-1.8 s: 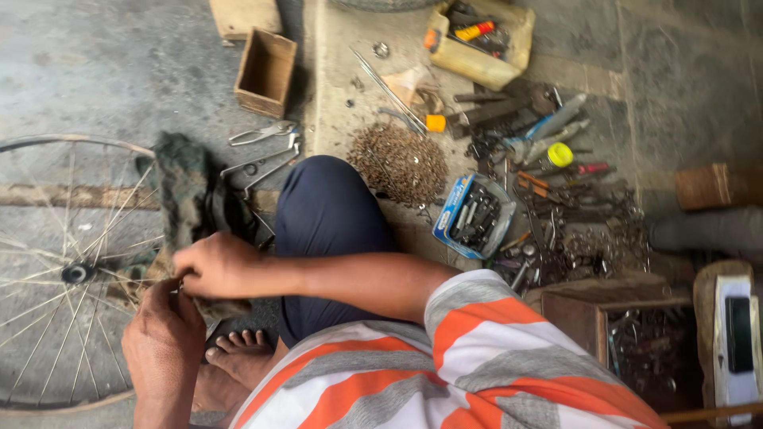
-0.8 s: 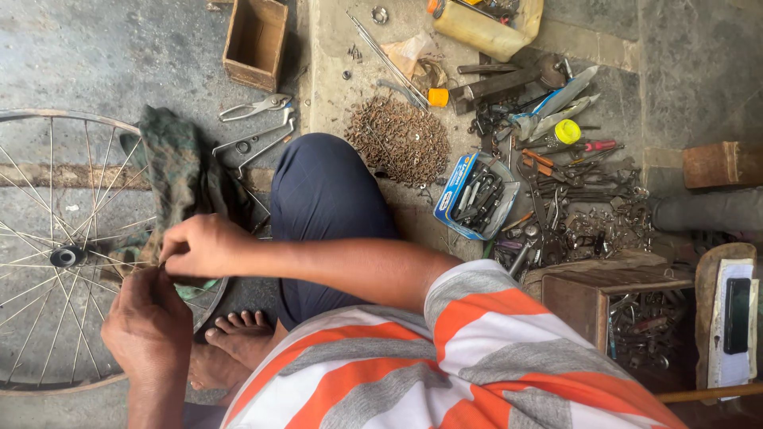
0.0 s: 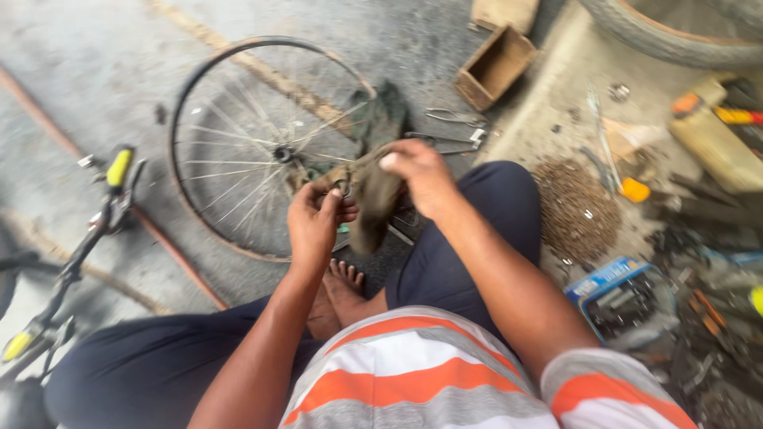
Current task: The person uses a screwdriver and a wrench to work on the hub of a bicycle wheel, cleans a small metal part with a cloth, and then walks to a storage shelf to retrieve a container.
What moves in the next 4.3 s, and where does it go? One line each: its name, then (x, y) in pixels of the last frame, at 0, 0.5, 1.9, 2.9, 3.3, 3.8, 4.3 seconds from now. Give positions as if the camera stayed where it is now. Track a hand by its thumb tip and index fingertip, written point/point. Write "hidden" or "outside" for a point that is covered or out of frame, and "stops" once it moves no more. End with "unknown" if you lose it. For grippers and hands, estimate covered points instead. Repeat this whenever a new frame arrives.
dark green cleaning cloth: (379, 161) (374, 139) (366, 140) (370, 146) (365, 146) stops
small metal ring part: (341, 187) (344, 185) (351, 194) (357, 208) (359, 197) stops
left hand: (335, 189)/(336, 189) (340, 191)/(337, 193) (352, 201)/(350, 202) (361, 212)/(360, 213) (356, 201)/(351, 203) (359, 206)/(357, 205) (359, 210)/(357, 213)
right hand: (385, 169)/(381, 167) (367, 190)/(359, 187) (364, 192)/(366, 187) (364, 203)/(365, 199) (370, 194)/(365, 186) (366, 205)/(365, 196) (367, 200)/(368, 195)

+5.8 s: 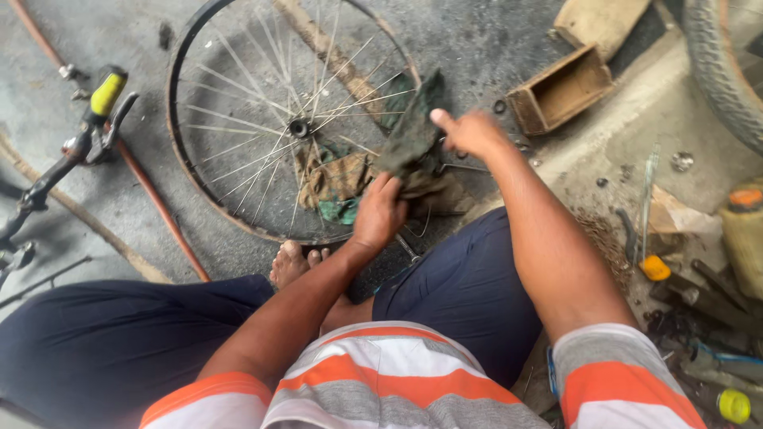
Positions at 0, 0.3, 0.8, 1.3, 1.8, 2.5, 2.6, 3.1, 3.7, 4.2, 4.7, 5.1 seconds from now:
spoked bicycle wheel without tyre: (297, 124) (297, 124) (309, 122) (294, 107) (314, 160) (321, 138) (322, 129) (319, 129) (297, 103) (303, 102) (276, 91) (307, 85)
dark green cleaning cloth: (417, 149) (436, 150) (498, 100) (480, 125) (543, 108) (512, 102) stops
left hand: (401, 202)/(399, 187) (392, 182)/(391, 170) (210, 166)/(205, 184) (209, 130)/(193, 109) (274, 193)/(263, 159) (353, 241)/(365, 223) (352, 237)/(364, 219) (358, 229)/(364, 214) (330, 216)/(333, 205) (322, 212)/(339, 193) (313, 195)/(321, 171) (426, 225)/(463, 201)
right hand: (437, 114)/(453, 142) (427, 129)/(428, 119) (519, 89)/(520, 71) (500, 126)/(492, 103) (583, 102)/(614, 77) (555, 192)/(566, 170) (555, 199)/(564, 178) (537, 204)/(544, 185) (535, 202)/(542, 183) (553, 223)/(561, 206) (556, 295)/(559, 282) (488, 321)/(492, 308)

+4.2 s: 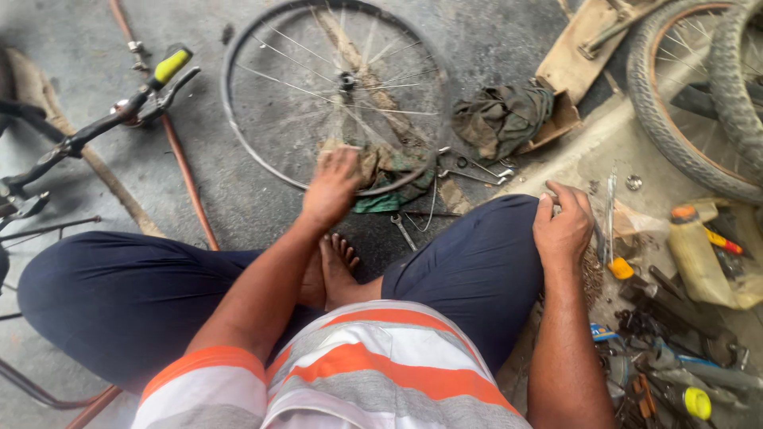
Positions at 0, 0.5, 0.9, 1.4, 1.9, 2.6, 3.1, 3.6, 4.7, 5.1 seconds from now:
spoked bicycle wheel without tyre: (341, 93) (320, 80) (348, 78) (348, 78) (348, 78) (348, 78) (348, 78) hidden hidden hidden
left hand: (342, 190)/(359, 175) (338, 172)/(347, 152) (444, 189)/(478, 167) (484, 148)/(510, 135) (365, 163)/(379, 165) (398, 20)/(420, 61) outside outside outside outside
right hand: (546, 197)/(551, 184) (543, 281)/(544, 271) (479, 318)/(482, 307) (466, 311)/(480, 297) (451, 306)/(467, 290) outside outside outside outside unknown

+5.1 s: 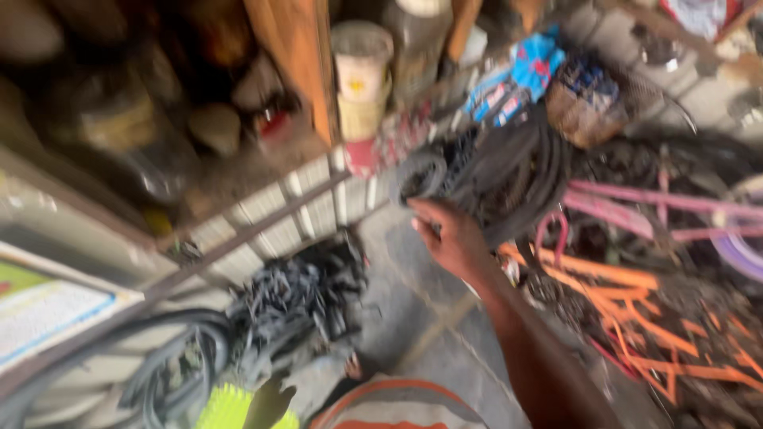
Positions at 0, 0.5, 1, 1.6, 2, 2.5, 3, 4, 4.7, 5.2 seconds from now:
clear rectangular plastic box: hidden hidden hidden (394, 221) (401, 236) (374, 235) (393, 263) outside outside outside
small round white tub: (361, 57) (361, 57) (361, 57) (361, 57) (364, 58) (434, 205) (371, 289) outside outside outside
left hand: (297, 386)/(290, 368) (309, 356)/(301, 350) (431, 174)/(393, 147) (381, 230)/(353, 224) (379, 248)/(352, 247) (369, 240)/(372, 226) (365, 242)/(367, 235) outside outside outside

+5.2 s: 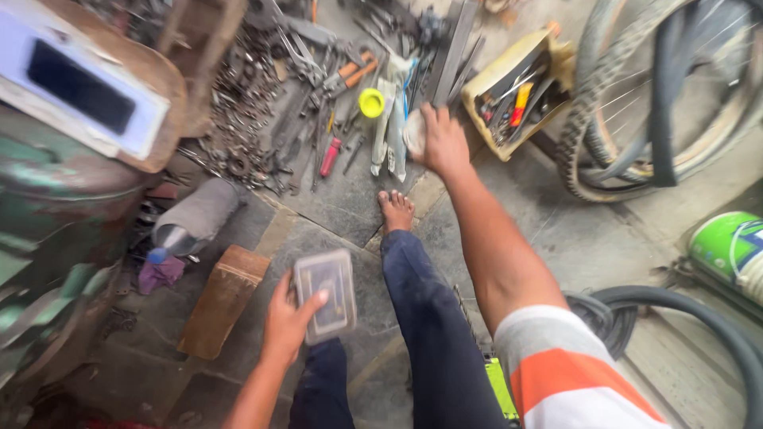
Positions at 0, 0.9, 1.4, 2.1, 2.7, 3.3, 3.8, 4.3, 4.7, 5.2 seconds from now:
clear rectangular plastic box: (325, 294) (405, 116) (435, 48) hidden hidden hidden hidden hidden hidden hidden
small round white tub: (417, 133) (426, 108) (426, 108) hidden hidden hidden hidden hidden hidden hidden
notched wooden block: hidden hidden hidden hidden hidden outside outside outside (493, 418) (452, 398)
right hand: (417, 156)/(424, 107) (456, 312)/(456, 292) (394, 392)/(392, 387) outside (514, 408)/(522, 408) outside/(438, 423) (500, 427)/outside (472, 420)/(494, 426) (464, 412)/(489, 423) (501, 426)/outside

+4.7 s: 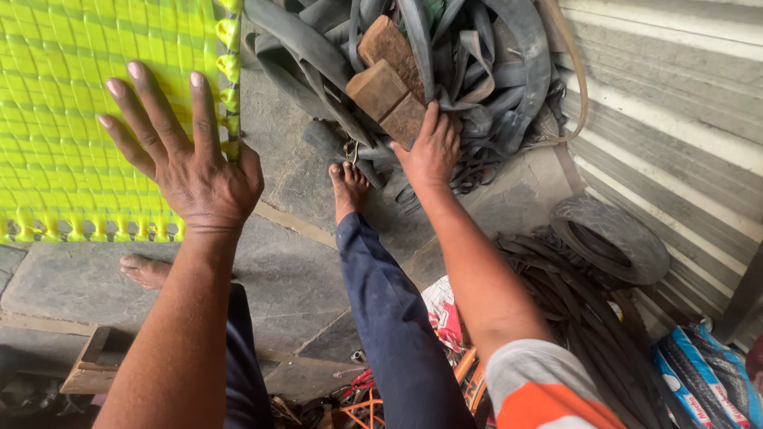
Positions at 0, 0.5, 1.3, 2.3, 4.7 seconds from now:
notched wooden block: (391, 105) (325, 182) stops
flat grey-brown wooden piece: hidden hidden (504, 39) (551, 70) outside
left hand: (217, 145)/(195, 78) (221, 139)/(192, 76) (227, 141)/(196, 80) (238, 149)/(200, 78) unknown
right hand: (393, 144)/(435, 100) (517, 40)/(540, 27) (509, 60)/(524, 41) (554, 125)/(573, 129) outside

